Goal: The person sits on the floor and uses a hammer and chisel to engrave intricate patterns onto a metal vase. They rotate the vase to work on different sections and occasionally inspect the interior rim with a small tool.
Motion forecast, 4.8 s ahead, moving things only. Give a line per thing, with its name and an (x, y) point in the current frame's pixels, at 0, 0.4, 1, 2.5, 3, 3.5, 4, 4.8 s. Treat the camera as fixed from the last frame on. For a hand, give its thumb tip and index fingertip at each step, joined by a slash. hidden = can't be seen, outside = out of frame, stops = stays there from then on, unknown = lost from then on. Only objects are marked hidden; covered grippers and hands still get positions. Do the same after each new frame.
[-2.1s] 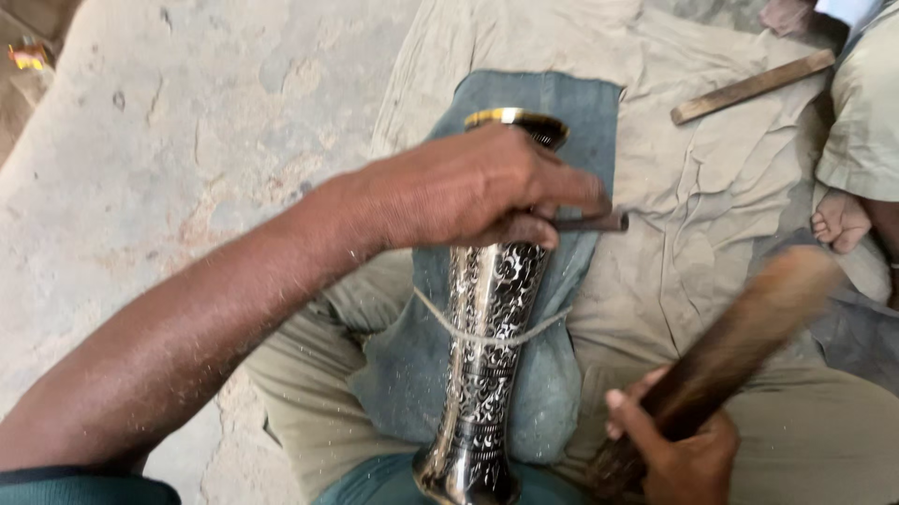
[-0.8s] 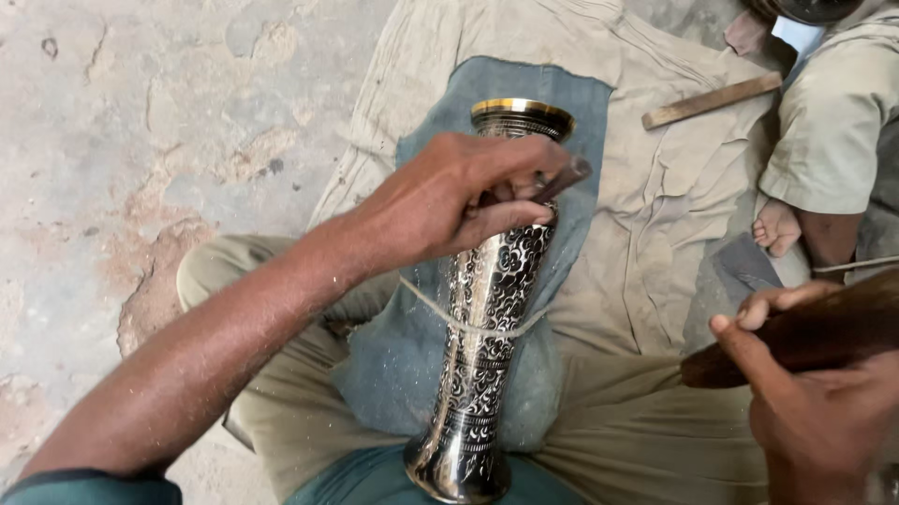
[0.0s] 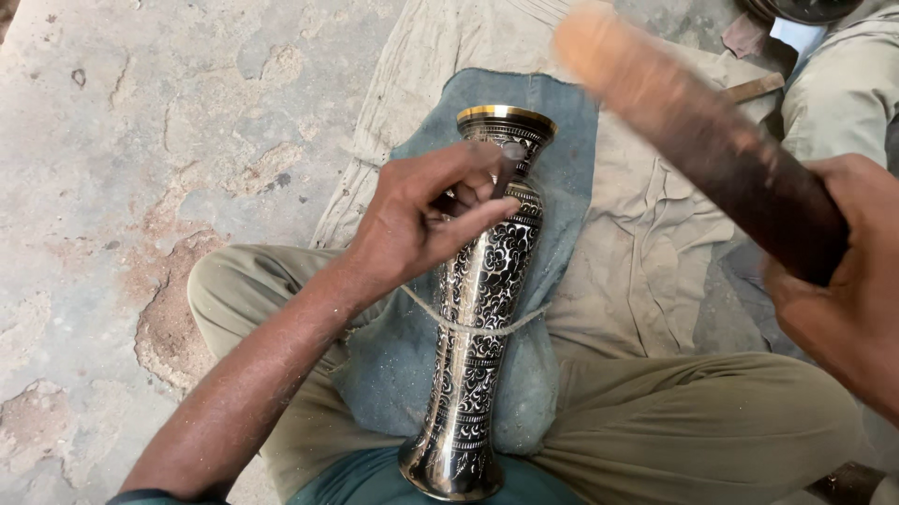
small metal chisel: (503, 177) (503, 236) (532, 261) (531, 251) (528, 252) (524, 244) (520, 259) (533, 301)
thick wooden mallet stick: (709, 151) (763, 213) (777, 341) (693, 286) (800, 284) (766, 337) (780, 376) (638, 336)
left hand: (508, 209)/(508, 150) (496, 269)/(511, 222) (510, 287)/(552, 250) (506, 278)/(542, 240) (504, 275)/(545, 238) (503, 272)/(534, 231) (501, 282)/(541, 241) (506, 279)/(534, 294)
right hand: (789, 242)/(803, 224) (673, 319)/(695, 293) (691, 340)/(714, 322) (719, 321)/(735, 307) (725, 326)/(748, 310) (697, 316)/(724, 313) (709, 343)/(721, 342) (614, 366)/(637, 359)

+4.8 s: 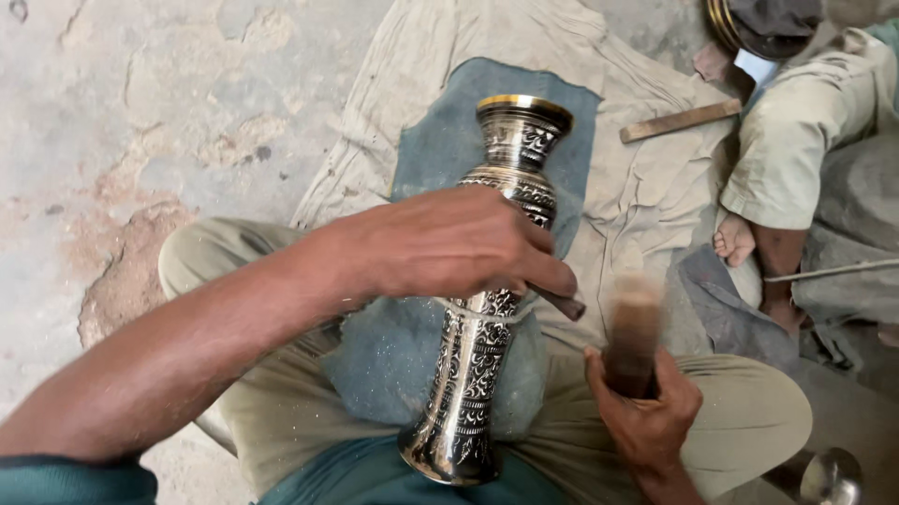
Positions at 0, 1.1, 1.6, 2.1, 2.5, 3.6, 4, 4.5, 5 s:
engraved black and brass vase: (486, 297) (499, 300) (509, 308) stops
small metal chisel: (556, 299) (410, 397) (476, 262) (587, 201) (595, 215) (595, 207) stops
thick wooden mallet stick: (634, 337) (527, 435) (539, 449) (739, 308) (819, 212) (820, 188) (688, 211) (701, 226) (709, 223)
left hand: (532, 276)/(555, 292) (425, 416)/(421, 375) (479, 295)/(481, 248) (571, 241)/(593, 189) (579, 252)/(602, 201) (576, 241)/(597, 191) (574, 241)/(596, 189) (572, 239)/(597, 182) (578, 238)/(602, 176)
right hand: (609, 365)/(633, 358) (473, 484)/(481, 475) (545, 485)/(562, 432) (665, 402)/(687, 358) (734, 290)/(755, 258) (736, 282)/(745, 239) (757, 274)/(766, 242) (778, 292)/(769, 267) (783, 265)/(774, 258)

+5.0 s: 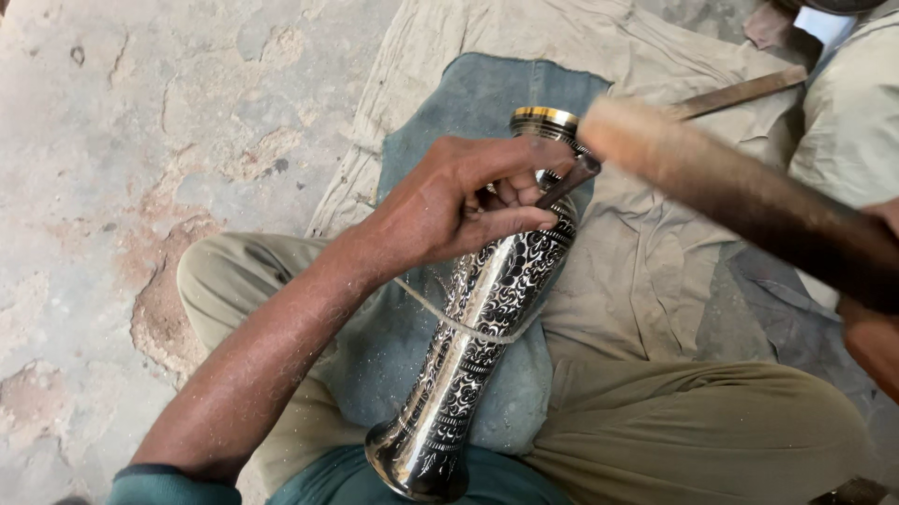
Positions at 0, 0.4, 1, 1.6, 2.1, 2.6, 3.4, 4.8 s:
small metal chisel: (565, 185) (531, 159) (510, 173) (536, 165) (558, 183) (569, 188) (583, 292) (585, 270)
thick wooden mallet stick: (744, 201) outside (716, 56) (795, 119) (861, 171) (731, 211) (733, 378) (723, 333)
left hand: (551, 224)/(571, 155) (530, 204)/(534, 136) (525, 201)/(514, 164) (536, 207)/(540, 145) (546, 224)/(565, 162) (555, 225)/(574, 171) (548, 307)/(606, 274) (556, 293)/(596, 260)
right hand: (835, 248)/(826, 240) (847, 261)/(863, 262) (834, 117)/(866, 119) (846, 169)/(879, 172) (828, 243)/(828, 230) (783, 329)/(813, 287) (639, 453)/(683, 418) (674, 401)/(712, 373)

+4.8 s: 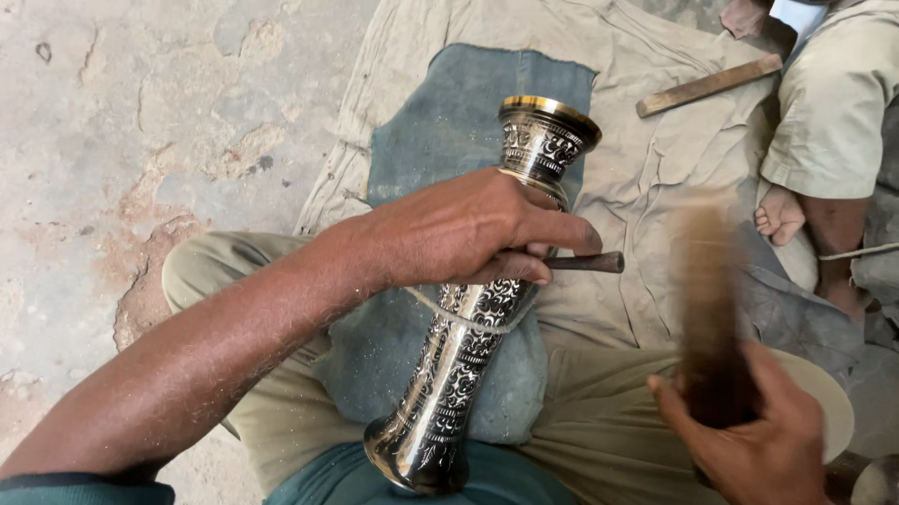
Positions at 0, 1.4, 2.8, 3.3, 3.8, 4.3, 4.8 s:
small metal chisel: (580, 262) (266, 254) (540, 234) (536, 226) (533, 222) (527, 217) (528, 216)
thick wooden mallet stick: (711, 320) (659, 321) (895, 290) (880, 256) (884, 256) outside outside
left hand: (552, 286)/(590, 253) (233, 269)/(267, 234) (520, 263)/(547, 216) (520, 257)/(546, 203) (516, 255)/(541, 197) (513, 250)/(533, 194) (511, 250)/(531, 194)
right hand: (666, 388)/(701, 359) (631, 335)/(636, 305) (803, 321)/(802, 268) (780, 284)/(801, 235) (798, 283)/(812, 244) (844, 274)/(846, 238) (879, 294)/(878, 252)

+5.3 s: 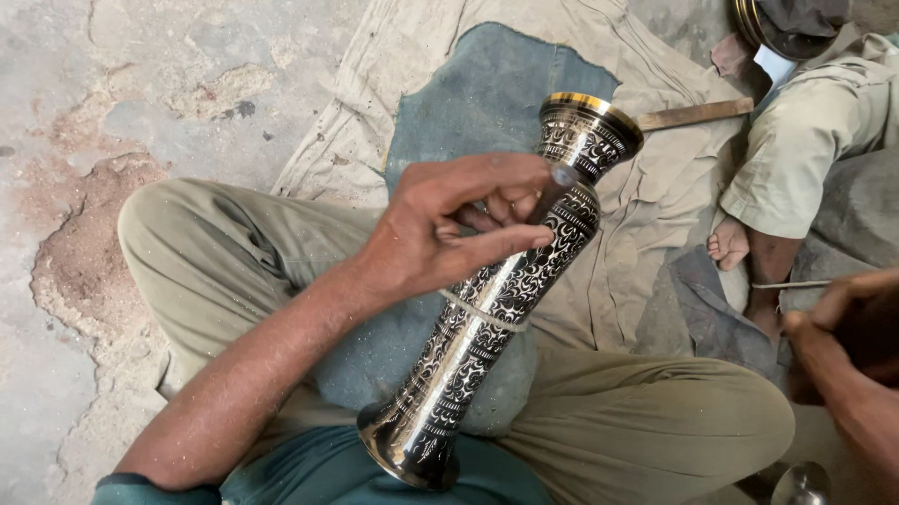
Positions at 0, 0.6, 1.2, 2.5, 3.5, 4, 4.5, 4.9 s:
small metal chisel: (548, 199) (548, 192) (558, 196) (565, 204) (557, 222) (565, 220) (567, 224) (570, 227)
thick wooden mallet stick: (860, 341) (729, 164) (801, 149) (823, 172) (841, 248) (715, 235) (715, 236) (710, 257)
left hand: (539, 235)/(552, 170) (551, 230)/(556, 175) (553, 236)/(561, 173) (555, 239)/(567, 182) (546, 257)/(563, 204) (546, 257)/(567, 203) (550, 254)/(574, 200) (550, 256)/(574, 205)
right hand: (771, 321)/(792, 275) (778, 279)/(794, 231) (773, 283)/(783, 257) (759, 287)/(768, 271) (783, 275)/(796, 253) (750, 308)/(757, 278) (749, 311)/(763, 287) (759, 296)/(774, 274)

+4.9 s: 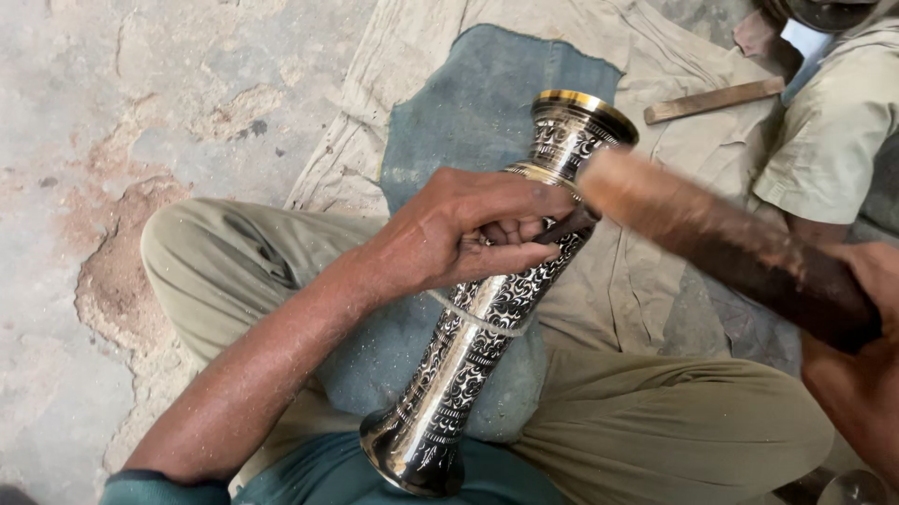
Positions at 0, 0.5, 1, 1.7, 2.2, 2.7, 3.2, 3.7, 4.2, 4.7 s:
small metal chisel: (565, 226) (568, 226) (603, 249) (600, 258) (611, 254) (614, 255) (612, 248) (611, 248) (611, 245) (604, 231)
thick wooden mallet stick: (730, 250) (846, 227) (693, 234) (687, 283) (784, 336) (821, 294) (808, 320) (814, 318) (806, 347) (673, 246)
left hand: (546, 257)/(568, 202) (546, 259)/(569, 211) (574, 277)/(607, 240) (574, 281)/(601, 246) (588, 284)/(617, 240) (591, 283)/(618, 239) (585, 278)/(610, 234) (586, 277)/(615, 233) (588, 274)/(619, 228) (583, 266)/(606, 226)
right hand: (788, 290)/(805, 265) (783, 293)/(798, 268) (714, 316)/(743, 287) (680, 348)/(706, 331) (705, 322)/(747, 312) (704, 324)/(742, 305) (710, 329)/(753, 310) (717, 325)/(750, 306) (729, 341)/(747, 316) (674, 329)/(700, 291)

